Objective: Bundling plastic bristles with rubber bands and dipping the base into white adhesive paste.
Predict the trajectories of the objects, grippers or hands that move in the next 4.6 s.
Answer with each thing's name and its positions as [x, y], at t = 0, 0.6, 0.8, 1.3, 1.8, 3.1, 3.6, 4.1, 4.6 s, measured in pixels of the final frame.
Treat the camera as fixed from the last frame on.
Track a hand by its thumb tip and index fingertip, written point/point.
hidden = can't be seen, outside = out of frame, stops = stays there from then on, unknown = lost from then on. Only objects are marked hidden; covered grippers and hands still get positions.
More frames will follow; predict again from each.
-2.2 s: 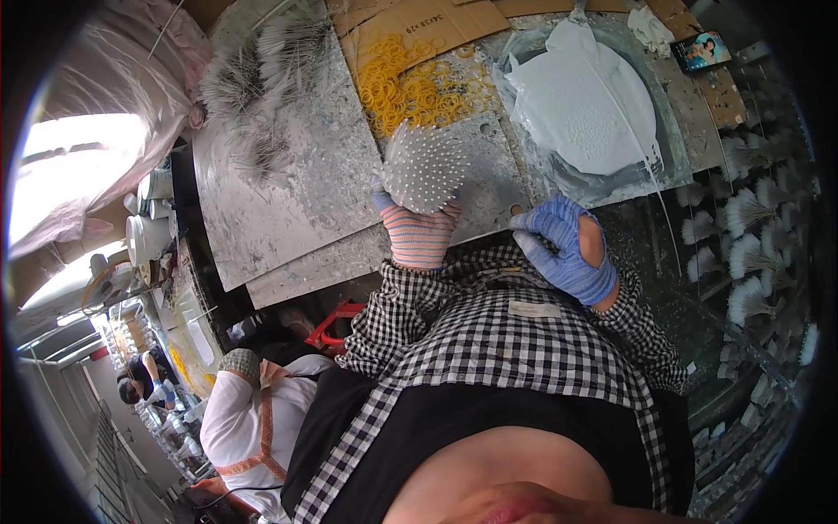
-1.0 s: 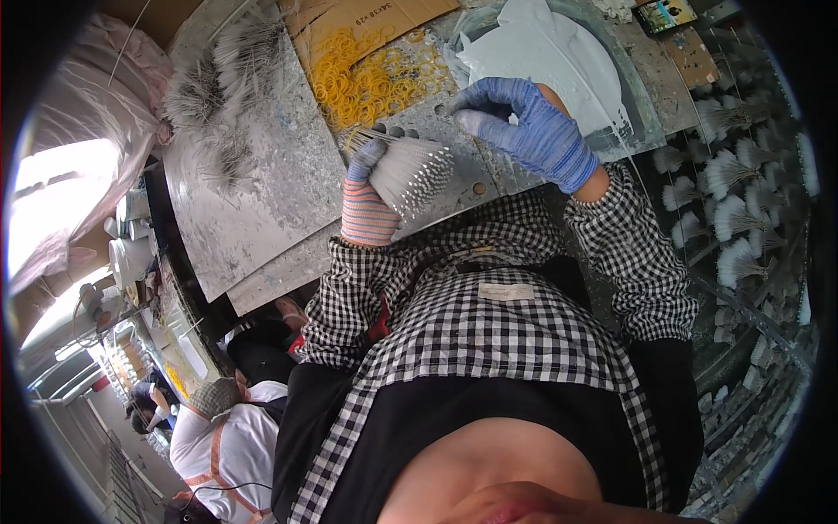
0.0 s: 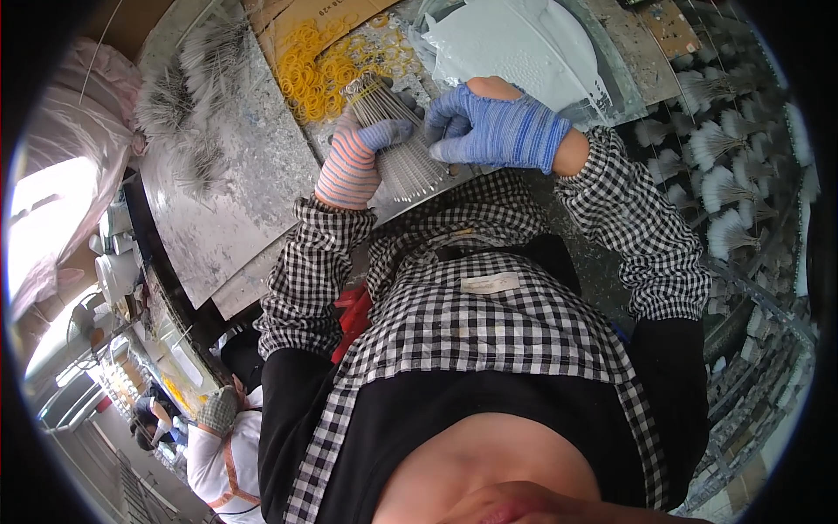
rubber-banded bundle of white bristle brushes: [395, 135] [458, 57] [514, 36] [513, 50] [513, 40] [415, 115] [398, 107] [200, 44] hidden
left hand: [404, 124]/[397, 86] [500, 44]/[485, 14] [527, 53]/[531, 8] [508, 63]/[524, 26] [521, 58]/[523, 18] [382, 79]/[428, 71] [355, 80]/[379, 55] [143, 92]/[145, 68] [81, 129]/[79, 132]
right hand: [438, 154]/[438, 137] [496, 82]/[495, 62] [512, 72]/[518, 60] [506, 74]/[516, 69] [510, 73]/[515, 64] [418, 72]/[424, 45] [402, 57]/[408, 38] unknown

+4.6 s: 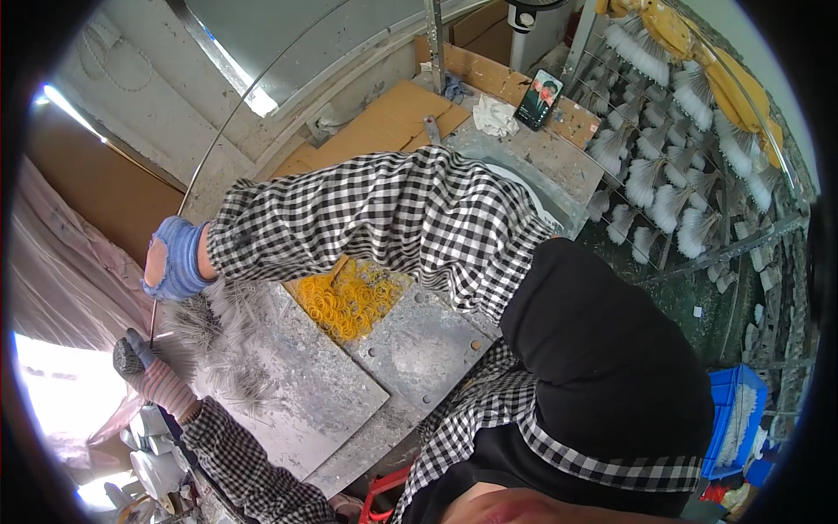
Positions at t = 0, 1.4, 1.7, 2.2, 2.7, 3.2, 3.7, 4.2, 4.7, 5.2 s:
loose bunch of wire-stemmed bristle brushes: [242, 386] [242, 386] [242, 386] [242, 379] [230, 392] [230, 392] [230, 392] [236, 379] [268, 388] [287, 402]
left hand: [131, 331]/[127, 331] [359, 412]/[340, 398] [273, 410]/[246, 385] [247, 390]/[232, 358] [208, 351]/[195, 325] [194, 321]/[188, 298] [201, 321]/[201, 309] [213, 350]/[209, 343] [279, 403]/[237, 372] [290, 418]/[259, 405]
right hand: [167, 272]/[171, 267] [292, 57]/[276, 34] [286, 330]/[272, 323] [264, 348]/[245, 341] [266, 345]/[254, 338] [265, 349]/[254, 343] [262, 348]/[251, 342] [259, 342]/[250, 335] [250, 357]/[243, 355] [254, 401]/[251, 397]

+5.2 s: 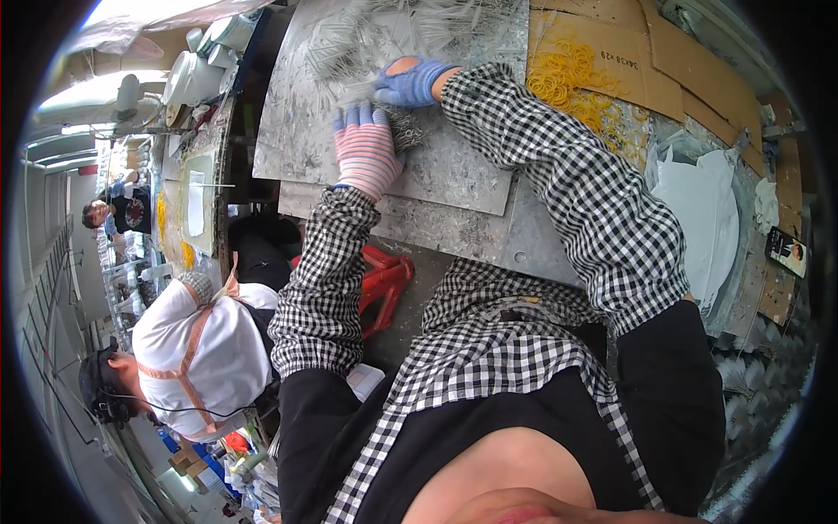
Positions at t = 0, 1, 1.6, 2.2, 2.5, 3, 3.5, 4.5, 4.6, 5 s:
loose bunch of wire-stemmed bristle brushes: [390, 128] [399, 177] [376, 173] [531, 190] [556, 199] hidden hidden [507, 228] [507, 229] [510, 238]
left hand: [386, 147]/[371, 107] [403, 204]/[389, 166] [369, 182]/[371, 161] [560, 234]/[555, 192] [582, 212]/[583, 201] [571, 214]/[572, 182] [559, 240]/[563, 217] [470, 208]/[494, 194] [472, 208]/[496, 193] [474, 213]/[500, 202]
right hand: [371, 99]/[368, 91] [405, 76]/[403, 71] [447, 116]/[439, 112] [512, 234]/[523, 176] [547, 231]/[566, 182] [494, 252]/[487, 178] [495, 257]/[501, 190] [546, 298]/[551, 286] [545, 296]/[549, 286] [543, 294]/[541, 292]

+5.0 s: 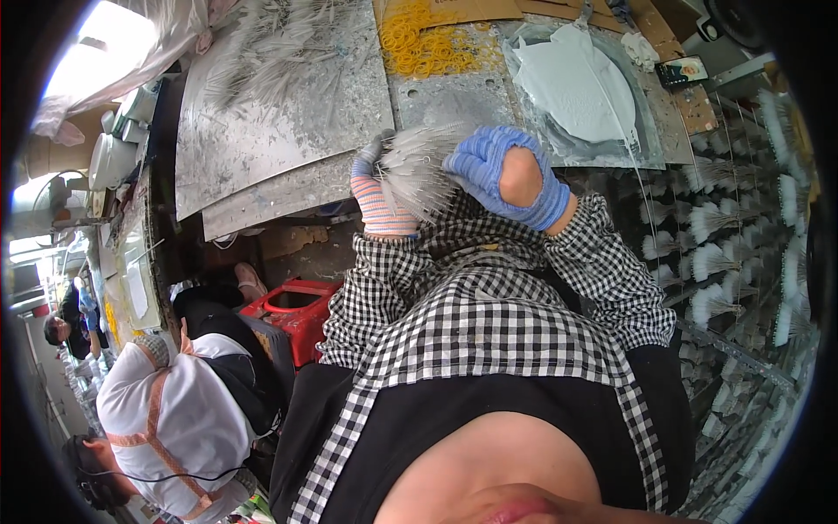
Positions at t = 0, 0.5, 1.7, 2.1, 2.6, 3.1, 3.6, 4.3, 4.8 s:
loose bunch of wire-stemmed bristle brushes: [419, 168] [404, 159] [432, 167] [424, 138] [394, 136] [463, 103] [458, 115] [445, 138] [439, 151]
single thin wire-stemmed brush: hidden hidden hidden [480, 121] [559, 48] hidden hidden hidden hidden
left hand: [371, 143]/[391, 127] [358, 137]/[378, 121] [389, 151]/[385, 131] [377, 113]/[385, 101] [344, 114]/[358, 100] [496, 127]/[486, 92] [485, 136]/[489, 100] [450, 117]/[431, 96] [452, 164]/[455, 121]
right hand: [464, 173]/[458, 164] [535, 159]/[530, 140] [477, 173]/[478, 161] [514, 118]/[512, 119] [575, 53]/[564, 38] [478, 89]/[476, 76] [469, 86]/[455, 72] [432, 154]/[423, 53] [455, 170]/[457, 111]

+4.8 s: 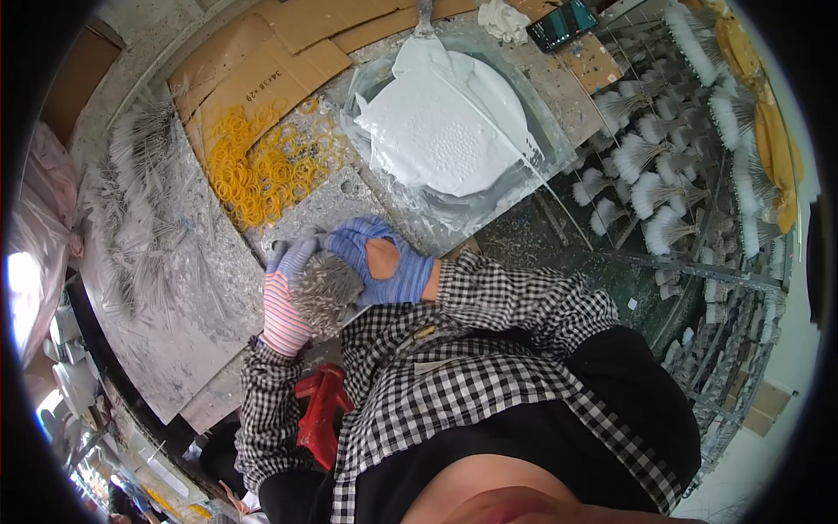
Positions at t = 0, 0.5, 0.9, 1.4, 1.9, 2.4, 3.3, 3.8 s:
loose bunch of wire-stemmed bristle brushes: [327, 291] [337, 284] [363, 299] [377, 309] [379, 301] [378, 304] [391, 302] [396, 306]
left hand: [345, 294]/[325, 247] [362, 300]/[349, 253] [365, 295]/[337, 232] [395, 351]/[356, 289] [391, 344]/[380, 321] [361, 373]/[359, 352] [383, 317]/[413, 302] [446, 359]/[417, 314]
right hand: [352, 294]/[322, 240] [357, 293]/[331, 238] [364, 298]/[338, 245] [395, 348]/[368, 284] [400, 339]/[389, 300] [438, 314]/[434, 286] [401, 367]/[392, 298] [410, 375]/[385, 308]

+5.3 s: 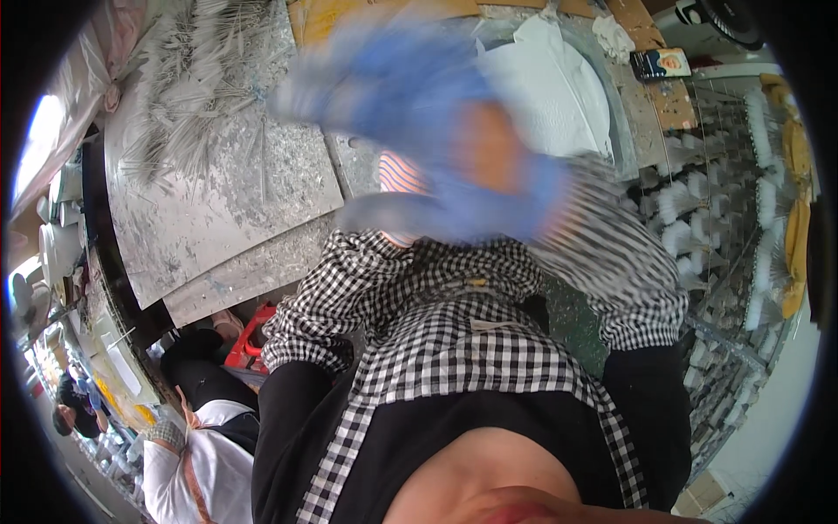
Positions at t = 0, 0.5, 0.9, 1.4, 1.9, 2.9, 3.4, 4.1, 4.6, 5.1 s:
loose bunch of wire-stemmed bristle brushes: hidden hidden hidden [390, 182] [396, 166] [456, 235] [423, 177] [450, 181] [452, 195] [459, 209]
right hand: [364, 218]/[339, 115] [358, 274]/[329, 215] [343, 262]/[314, 181] [408, 235]/[375, 106] [400, 221]/[397, 146] [438, 291]/[407, 228] [407, 202]/[416, 136] [434, 251]/[419, 199] [454, 273]/[421, 220] [440, 273]/[422, 219]

